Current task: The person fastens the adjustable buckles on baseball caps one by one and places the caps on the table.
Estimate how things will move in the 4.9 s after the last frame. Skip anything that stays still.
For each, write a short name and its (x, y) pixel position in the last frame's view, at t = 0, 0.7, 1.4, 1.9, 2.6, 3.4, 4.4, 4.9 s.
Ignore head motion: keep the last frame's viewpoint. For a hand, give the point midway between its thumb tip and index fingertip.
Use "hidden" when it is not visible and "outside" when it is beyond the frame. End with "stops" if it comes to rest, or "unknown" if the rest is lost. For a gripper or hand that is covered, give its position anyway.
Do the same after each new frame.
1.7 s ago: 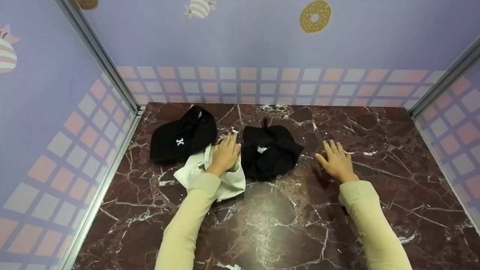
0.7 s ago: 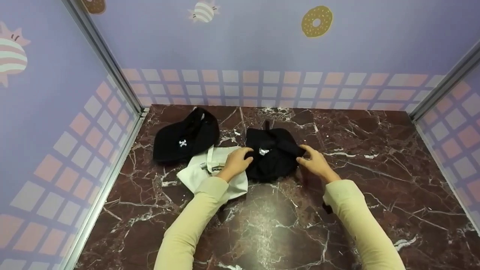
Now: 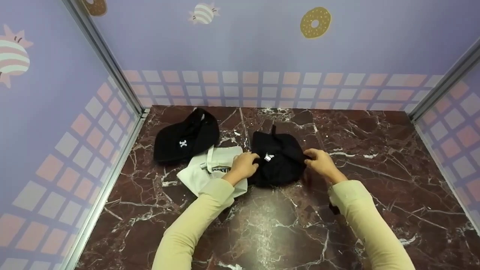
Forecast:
black baseball cap with white R logo: (277, 158) (281, 163) (280, 163) (281, 165) (282, 166) (285, 170) (285, 178) (287, 177)
left hand: (256, 158) (262, 157) (264, 157) (266, 160) (260, 159) (265, 159) (262, 165) (262, 170)
right hand: (303, 154) (301, 154) (289, 150) (292, 155) (300, 157) (287, 169) (292, 178) (301, 167)

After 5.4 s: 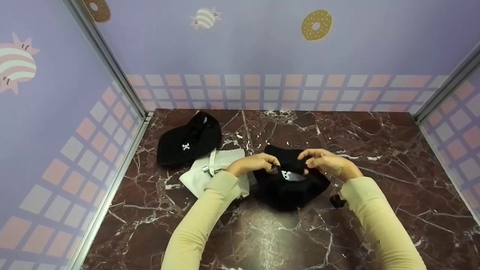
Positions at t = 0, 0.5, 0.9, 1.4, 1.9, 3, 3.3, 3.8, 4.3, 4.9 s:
right hand: (301, 160) (293, 154) (291, 153) (294, 150) (294, 147) (290, 154) (291, 161) (289, 164) (289, 166) (288, 170)

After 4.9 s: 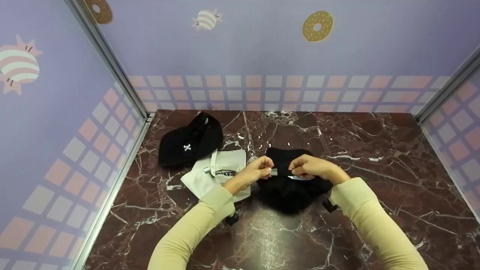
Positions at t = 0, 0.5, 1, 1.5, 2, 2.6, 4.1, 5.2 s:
right hand: (289, 171) (283, 169) (281, 169) (281, 170) (281, 168) (282, 169) (280, 169) (277, 168)

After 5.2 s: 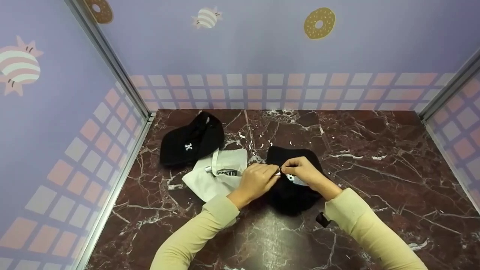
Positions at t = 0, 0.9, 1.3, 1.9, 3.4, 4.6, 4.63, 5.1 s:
right hand: (279, 167) (279, 169) (280, 168) (283, 171) (290, 171) (289, 172) stops

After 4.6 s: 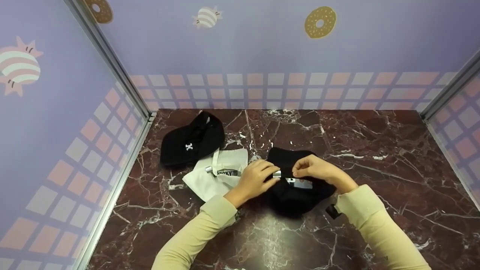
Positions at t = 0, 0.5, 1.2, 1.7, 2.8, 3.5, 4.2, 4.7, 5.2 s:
left hand: (277, 171) (280, 171) (280, 171) (281, 172) (279, 174) (275, 179) (267, 178) (258, 174) (259, 160)
right hand: (290, 172) (287, 173) (291, 172) (290, 171) (291, 169) (300, 174) (312, 179) (323, 183) (324, 174)

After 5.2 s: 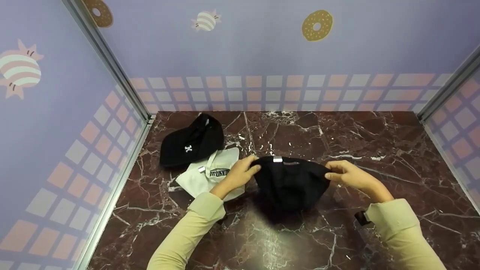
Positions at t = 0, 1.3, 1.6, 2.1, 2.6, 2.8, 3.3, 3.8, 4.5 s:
black baseball cap with white R logo: (290, 184) (291, 161) (289, 177) (291, 190) (291, 189) (291, 190) (290, 192) (287, 200) (288, 209)
left hand: (258, 162) (252, 138) (257, 154) (262, 161) (263, 159) (262, 161) (261, 162) (265, 162) (278, 167)
right hand: (323, 174) (324, 142) (315, 149) (307, 160) (304, 156) (304, 158) (307, 158) (305, 162) (292, 168)

